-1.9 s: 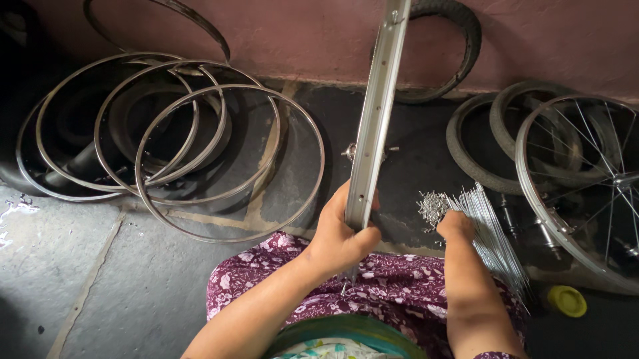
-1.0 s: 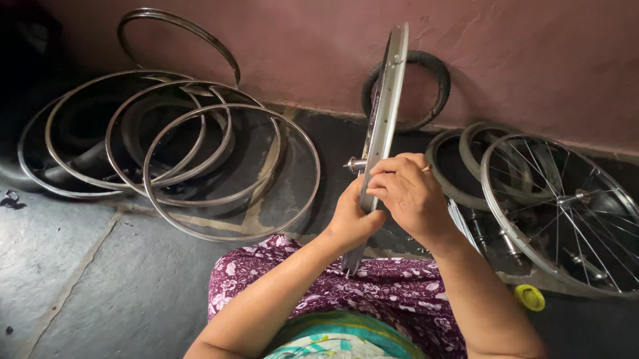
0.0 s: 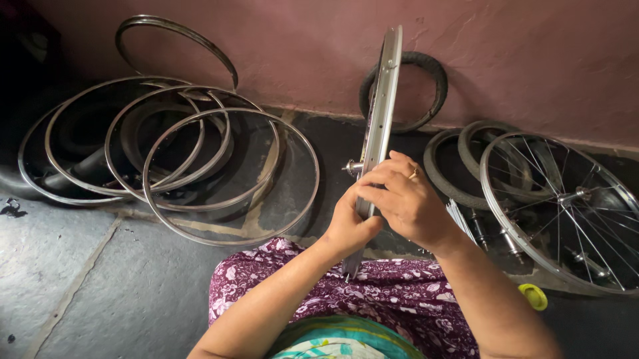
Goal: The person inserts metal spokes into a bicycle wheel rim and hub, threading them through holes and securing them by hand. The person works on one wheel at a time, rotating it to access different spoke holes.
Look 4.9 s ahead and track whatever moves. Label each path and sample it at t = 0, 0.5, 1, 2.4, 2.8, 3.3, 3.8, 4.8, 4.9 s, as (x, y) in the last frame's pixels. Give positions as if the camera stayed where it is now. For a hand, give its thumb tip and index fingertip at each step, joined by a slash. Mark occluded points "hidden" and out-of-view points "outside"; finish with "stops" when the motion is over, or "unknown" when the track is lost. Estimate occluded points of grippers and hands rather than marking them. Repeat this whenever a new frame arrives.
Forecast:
partly laced silver bicycle wheel: (373, 155) (375, 153) (375, 153) (376, 160) (365, 174) (344, 154) (337, 135) (384, 145) (379, 142)
left hand: (380, 216)/(380, 186) (378, 219)/(380, 187) (380, 217)/(381, 187) (350, 191)/(337, 157) (368, 177)/(367, 171) (357, 151)/(352, 152) (356, 138)/(350, 139) (346, 151)/(343, 152) (344, 146)/(342, 148)
right hand: (371, 201)/(362, 191) (361, 198)/(362, 191) (359, 202)/(369, 190) (383, 200)/(380, 164) (380, 231)/(369, 199) (363, 253)/(356, 231) (356, 242)/(339, 229) (356, 255)/(351, 248) (340, 268)/(333, 261)

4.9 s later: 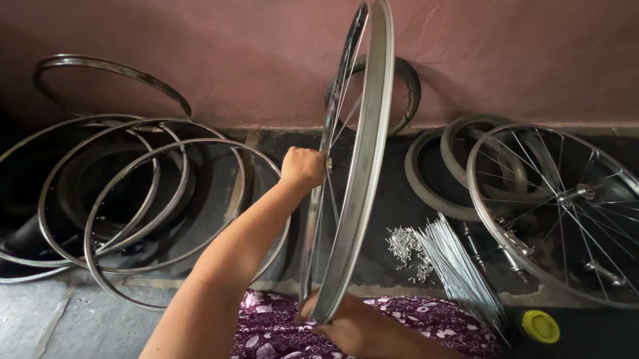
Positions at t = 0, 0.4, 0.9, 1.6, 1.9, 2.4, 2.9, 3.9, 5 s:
partly laced silver bicycle wheel: (349, 164) (304, 182) (281, 186) (311, 200) (328, 172) (287, 176) (302, 193) (289, 191) (327, 201)
left hand: (315, 168)/(314, 170) (306, 183)/(306, 182) (313, 186)/(313, 186) (324, 196)/(326, 197) (312, 175)/(310, 176) (303, 170)/(302, 174) (318, 190)/(312, 195) (285, 168)/(281, 163) (312, 195)/(310, 195)
right hand: (317, 329)/(308, 320) (318, 310)/(315, 302) (341, 245)/(331, 236) (269, 284)/(246, 235) (297, 355)/(283, 339) (294, 305)/(283, 318) (345, 231)/(337, 225) (305, 341)/(300, 335) (427, 247)/(426, 247)

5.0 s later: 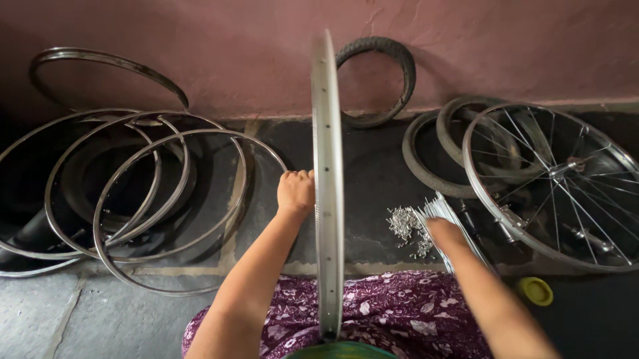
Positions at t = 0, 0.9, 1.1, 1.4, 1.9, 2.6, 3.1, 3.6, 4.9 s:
partly laced silver bicycle wheel: (327, 185) (289, 180) (290, 182) (298, 180) (300, 181) (309, 181) (318, 184) (292, 183) (292, 187)
thin metal spoke: hidden hidden hidden (415, 197) (368, 237) (348, 249) (346, 244) stops
left hand: (313, 180)/(311, 181) (303, 178)/(305, 177) (301, 181)/(305, 179) (310, 184)/(311, 180) (313, 189)/(313, 183) (317, 188)/(316, 188) (317, 179)/(320, 181) (306, 185)/(305, 185) (299, 188)/(302, 185)
right hand: (425, 227)/(425, 227) (476, 244)/(473, 244) (471, 242)/(468, 240) (407, 211)/(412, 207) (364, 227)/(370, 227) (347, 241)/(346, 245) (348, 190)/(346, 184) (318, 188)/(312, 187) (317, 187)/(309, 191)

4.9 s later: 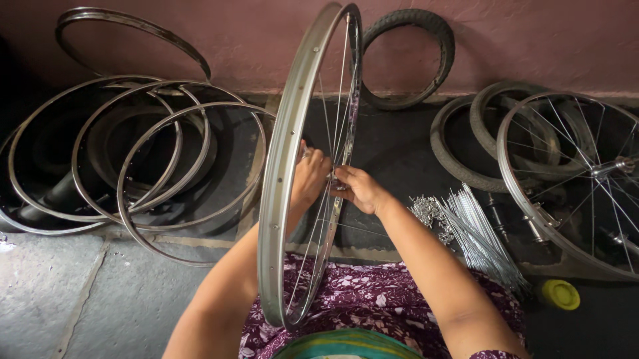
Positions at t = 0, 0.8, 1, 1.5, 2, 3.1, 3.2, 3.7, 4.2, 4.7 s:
thin metal spoke: (359, 229) (334, 231) (322, 229) (220, 209) (251, 178) (255, 172) stops
left hand: (320, 169)/(323, 166) (319, 228)/(319, 226) (310, 223)/(312, 223) (179, 201)/(179, 201) (198, 180)/(201, 180) (234, 163)/(234, 161) stops

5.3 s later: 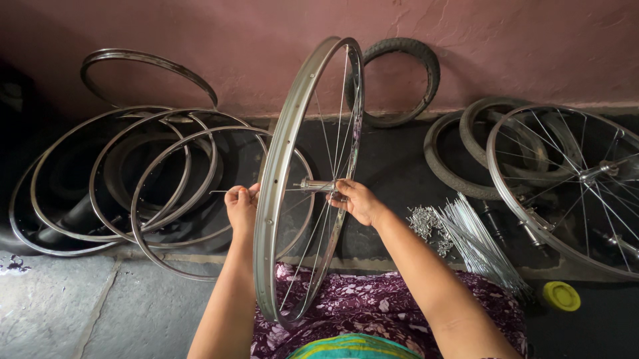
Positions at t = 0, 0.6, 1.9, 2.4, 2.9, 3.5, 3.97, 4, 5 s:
thin metal spoke: (260, 190) (263, 195) (278, 187) (284, 198) (367, 185) (385, 194) (407, 189) (407, 190) (375, 203)
left hand: (242, 184)/(241, 183) (246, 188)/(247, 187) (321, 190)/(329, 180) (315, 190)/(329, 181) (313, 187)/(328, 179) (319, 189)/(330, 181) stops
right hand: (338, 181)/(331, 185) (338, 181)/(332, 185) (339, 179)/(331, 184) (344, 192)/(347, 180) (420, 183)/(421, 181) (372, 192)/(370, 190) (385, 188)/(383, 187) (385, 188)/(383, 187) (381, 204)/(381, 206)

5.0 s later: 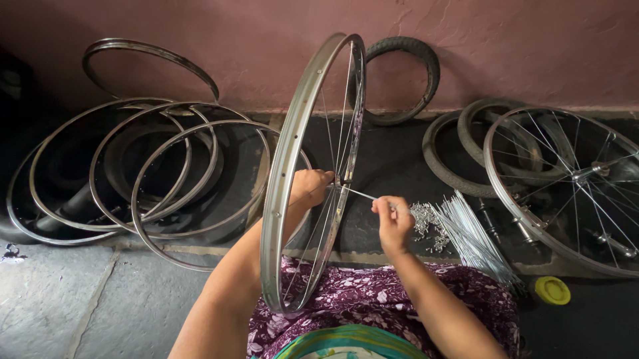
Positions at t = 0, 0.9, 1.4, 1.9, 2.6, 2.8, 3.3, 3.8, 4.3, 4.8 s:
partly laced silver bicycle wheel: (315, 176) (316, 176) (316, 175) (320, 177) (324, 178) (323, 178) (327, 174) (330, 161) (340, 168) (342, 170)
thin metal spoke: (374, 198) (354, 180) (329, 132) (336, 128) (342, 134) (340, 131) (347, 130) (327, 155) (332, 172) (329, 190)
left hand: (321, 186)/(331, 178) (324, 183)/(331, 179) (323, 183)/(330, 180) (320, 186)/(332, 179) (326, 184)/(338, 174) (292, 124)/(297, 112) (309, 185)/(296, 139) (304, 237)/(273, 202) (327, 188)/(344, 173) (304, 211)/(298, 203)
right hand: (380, 199)/(380, 201) (348, 181)/(354, 179) (328, 153)/(326, 138) (333, 138)/(341, 142) (345, 126)/(339, 122) (341, 122)/(334, 121) (348, 119)/(345, 116) (325, 158)/(321, 154) (333, 170)/(326, 162) (373, 194)/(371, 184)

